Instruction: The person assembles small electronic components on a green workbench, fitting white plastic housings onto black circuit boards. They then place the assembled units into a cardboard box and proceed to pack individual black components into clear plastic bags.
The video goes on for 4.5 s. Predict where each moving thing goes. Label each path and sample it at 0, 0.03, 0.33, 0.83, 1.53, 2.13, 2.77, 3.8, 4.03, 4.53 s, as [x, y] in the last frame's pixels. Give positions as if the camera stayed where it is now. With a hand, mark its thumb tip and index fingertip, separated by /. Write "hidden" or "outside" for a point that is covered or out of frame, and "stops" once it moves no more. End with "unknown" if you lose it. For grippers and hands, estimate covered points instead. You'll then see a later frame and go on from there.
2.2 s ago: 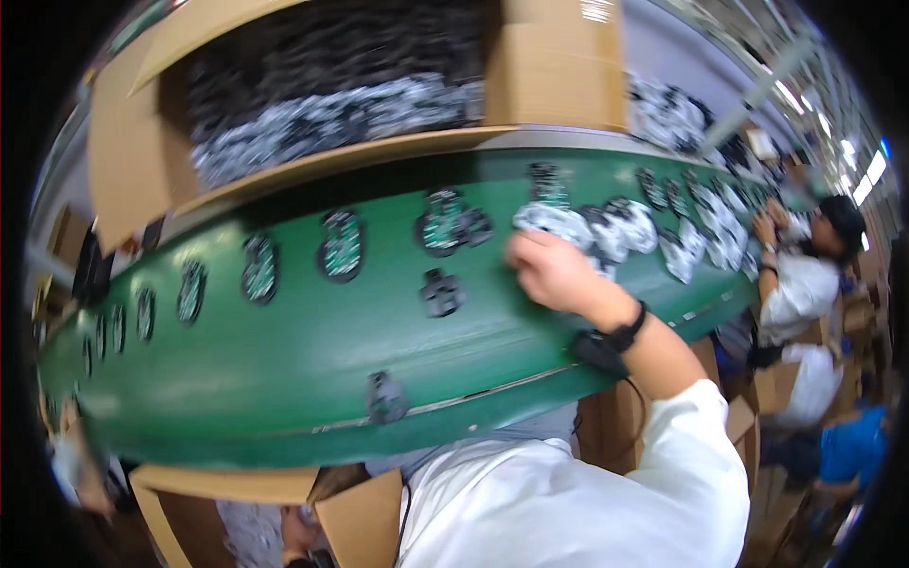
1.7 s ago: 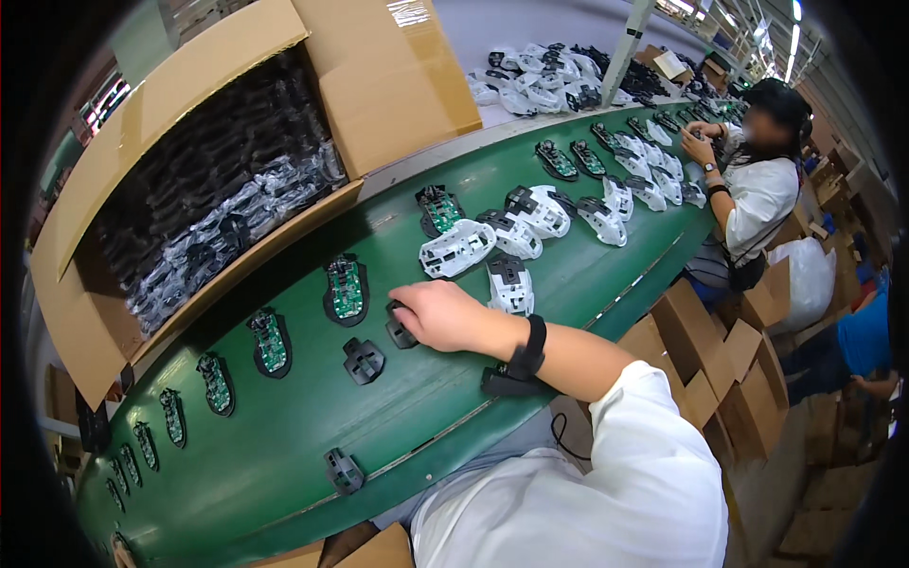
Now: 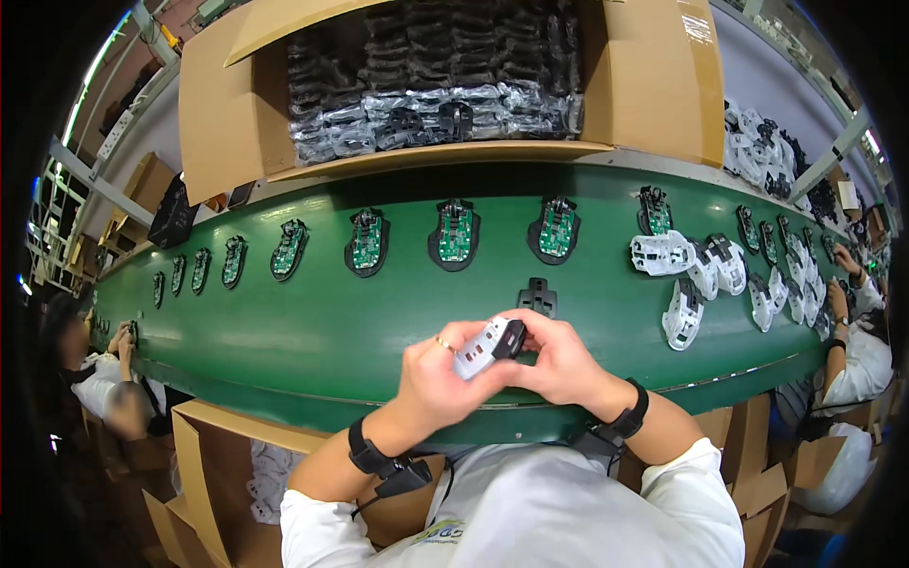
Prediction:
white mouse housing: [480, 349] [480, 346] [460, 356] [639, 281] stops
black plastic button cover: [511, 338] [512, 335] [480, 346] hidden hidden [638, 261] stops
black plastic button cover: [537, 298] [537, 298] [537, 298] [537, 298] [537, 298] [556, 308] [511, 326] [499, 353] [502, 354] [493, 354]
white mouse housing: hidden hidden hidden hidden hidden [303, 360] [490, 355] [465, 362] [470, 365] [462, 366]
left hand: [505, 361]/[486, 328] [497, 354]/[484, 327] [471, 333]/[461, 326] [290, 368]/[284, 370] [340, 468]/[325, 458] [300, 371]/[277, 350] [502, 372]/[502, 333] [491, 395]/[462, 332] [505, 404]/[467, 333] [496, 408]/[462, 327]
right hand: [493, 376]/[494, 322] [489, 375]/[494, 317] [491, 361]/[494, 352] [553, 334]/[542, 301] [573, 347]/[553, 298] [554, 334]/[561, 304] [515, 355]/[512, 298] [484, 391]/[507, 290] [491, 397]/[479, 337] [480, 392]/[474, 342]

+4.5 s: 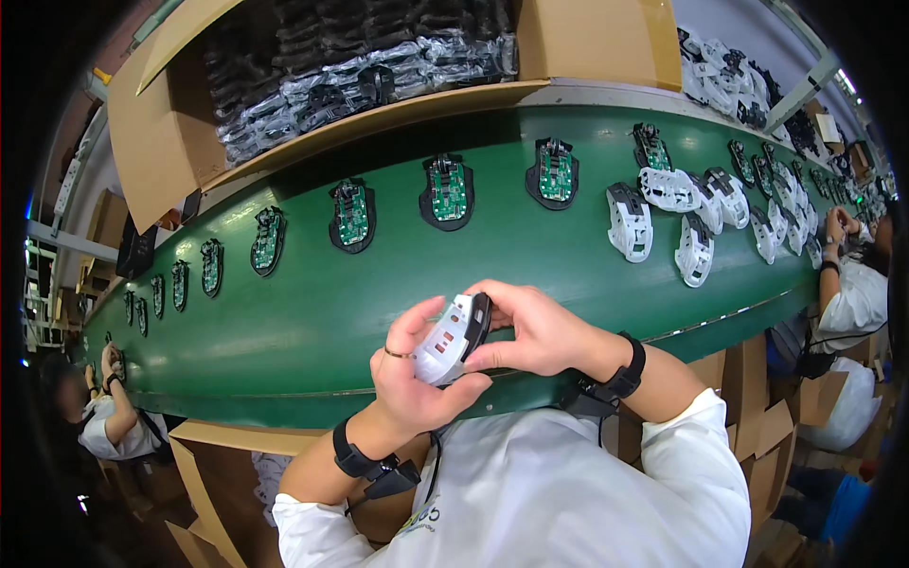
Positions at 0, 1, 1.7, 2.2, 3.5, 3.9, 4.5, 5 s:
black plastic button cover: [477, 324] [460, 297] [465, 326] [435, 318] [397, 308] [404, 354] [387, 399] [373, 378]
white mouse housing: [446, 342] [421, 302] [422, 302] [419, 323] [398, 341] [402, 330] [395, 362] [392, 374]
left hand: [491, 382]/[439, 299] [377, 308]/[370, 270] [387, 307]/[381, 281] [375, 331]/[378, 302] [345, 294]/[383, 294] [380, 353]/[369, 312] [378, 402]/[365, 365] [364, 398]/[361, 357]
right hand: [470, 367]/[456, 313] [466, 344]/[460, 253] [485, 382]/[454, 270] [448, 356]/[434, 271] [419, 301]/[403, 308] [423, 350]/[399, 316] [412, 389]/[393, 366] [402, 376]/[391, 351]

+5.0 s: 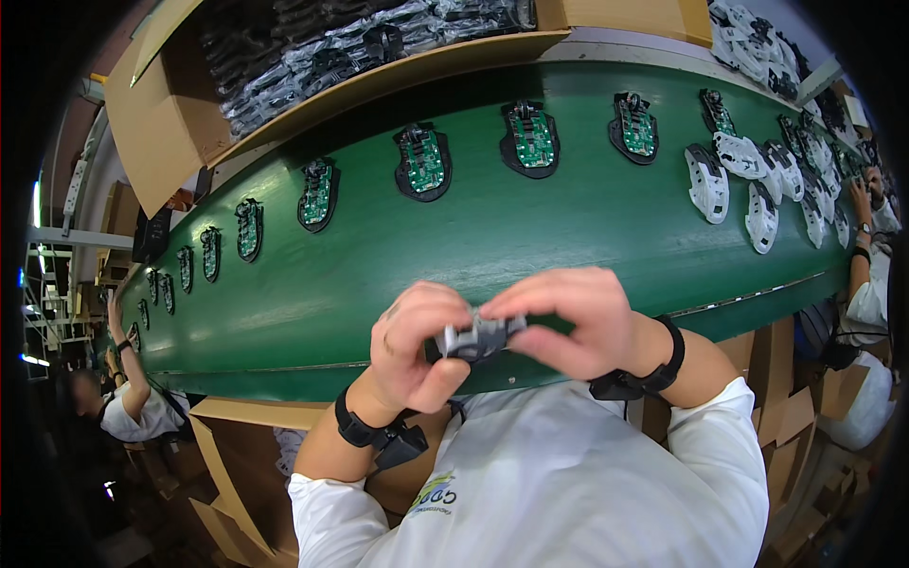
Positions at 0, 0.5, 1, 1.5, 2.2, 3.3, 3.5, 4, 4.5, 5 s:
black plastic button cover: [483, 338] [476, 276] [477, 283] [363, 377] [177, 535] [205, 199] [194, 216] [156, 294] [127, 485] hidden
white mouse housing: [476, 334] [461, 296] [463, 298] [467, 267] [483, 204] stops
large cardboard box of bagged parts: [355, 35] [355, 35] [355, 35] [355, 35] [355, 35] [355, 35] [355, 35] outside [374, 11] [374, 11]
left hand: [466, 362]/[464, 315] [442, 290]/[454, 302] [438, 289]/[443, 317] [433, 275]/[434, 300] unknown
right hand: [515, 334]/[502, 306] [475, 334]/[474, 231] [479, 338]/[478, 244] [501, 305]/[510, 205] [589, 225]/[582, 194] [588, 193]/[581, 192] [586, 184]/[583, 187] [594, 193]/[588, 192] [586, 187]/[582, 185] [586, 187]/[581, 182]

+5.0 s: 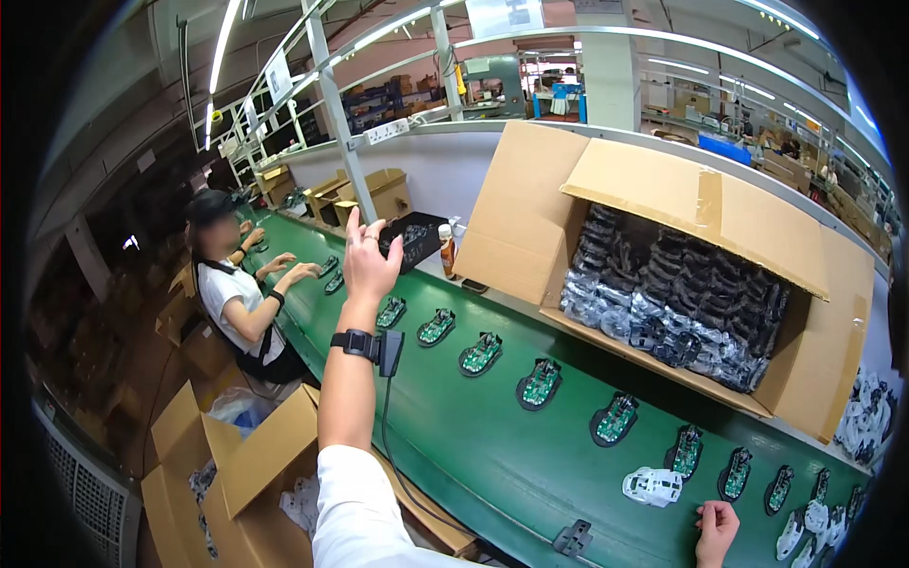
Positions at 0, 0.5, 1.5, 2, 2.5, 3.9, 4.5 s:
white mouse housing: [652, 487] [652, 487] [638, 488] [615, 502] [620, 520] [736, 522] [736, 522]
black plastic button cover: [572, 538] [572, 538] [640, 539] [680, 526] [639, 521] [742, 506] [742, 506]
left hand: [396, 239]/[380, 223] [501, 486]/[505, 459] [634, 510]/[642, 474] [623, 519]/[622, 493] [638, 537]/[636, 506] [650, 274]/[673, 245] [636, 285]/[648, 264]
right hand: [706, 507]/[705, 503] [709, 525]/[710, 521] outside/[641, 566] [668, 545]/[690, 510] [625, 550]/[657, 506] [650, 560]/[647, 555] [657, 557]/[654, 553]

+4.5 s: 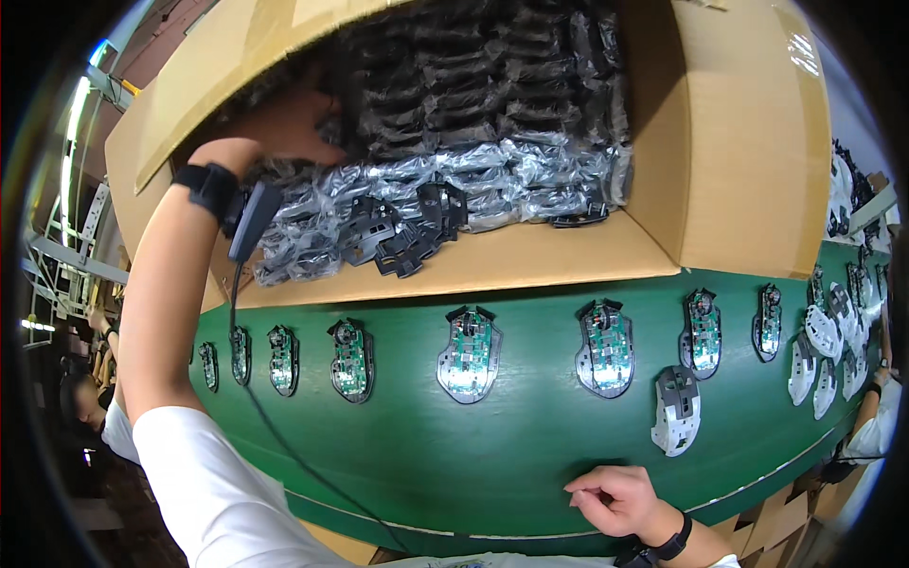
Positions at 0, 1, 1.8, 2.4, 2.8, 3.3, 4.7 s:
bunch of bagged black parts: [334, 121] [247, 400] [207, 418] stops
bunch of bagged black parts: hidden hidden hidden hidden hidden [281, 236] [210, 421]
clear plastic parts bag: hidden [354, 330] [354, 330] [256, 426] hidden hidden hidden
left hand: [326, 155]/[337, 110] [233, 411]/[217, 398] [262, 380]/[235, 360] [294, 444]/[252, 421] [331, 246]/[319, 176] [324, 198]/[326, 168] [224, 401]/[221, 398]
right hand: [580, 494]/[574, 489] [618, 433]/[616, 427] [618, 434]/[614, 427] [606, 443]/[604, 437] [609, 436]/[605, 430] [607, 434]/[602, 427] [566, 447]/[567, 428]

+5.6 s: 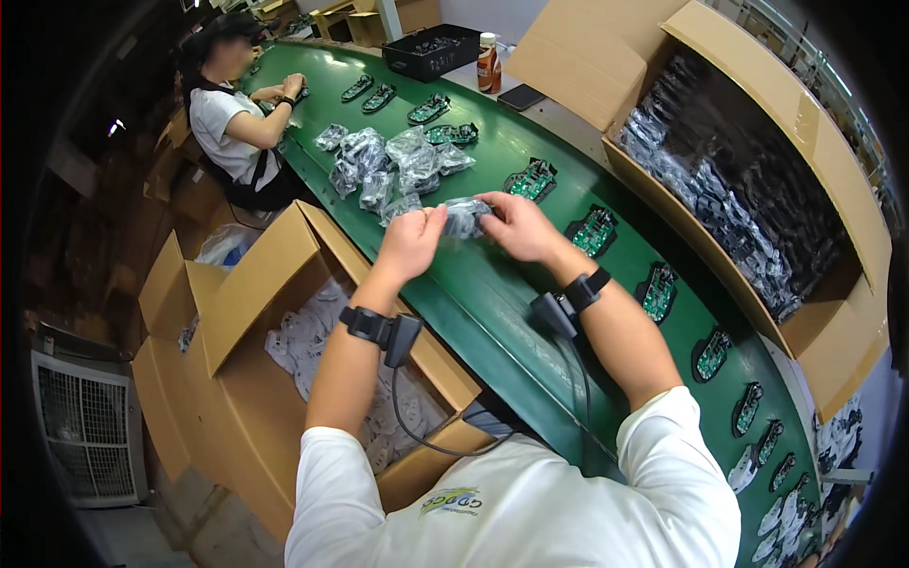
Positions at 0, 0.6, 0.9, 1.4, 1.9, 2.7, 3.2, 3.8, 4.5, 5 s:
clear plastic parts bag: [462, 217] [477, 245] [465, 201] [455, 190] [467, 170] [509, 260] [490, 222] hidden hidden [537, 237]
clear plastic parts bag: [401, 210] [401, 210] [401, 210] [401, 210] [401, 210] [420, 215] [455, 217] [486, 212] [485, 200] [547, 216]
left hand: [447, 210]/[440, 227] [451, 207]/[451, 203] [442, 179]/[443, 170] [432, 170]/[433, 162] [414, 170]/[403, 153] [399, 187]/[404, 184] [437, 222]/[430, 207] [481, 235]/[459, 218] [444, 178]/[444, 171] [437, 161]/[437, 155]
right hand: [480, 220]/[475, 205] [503, 212]/[494, 203] [473, 178]/[472, 169] [471, 175]/[473, 166] [509, 162]/[502, 150] [485, 224]/[495, 245] [481, 223]/[481, 203] [501, 189]/[505, 188] [526, 156]/[522, 154] [511, 195]/[525, 171]

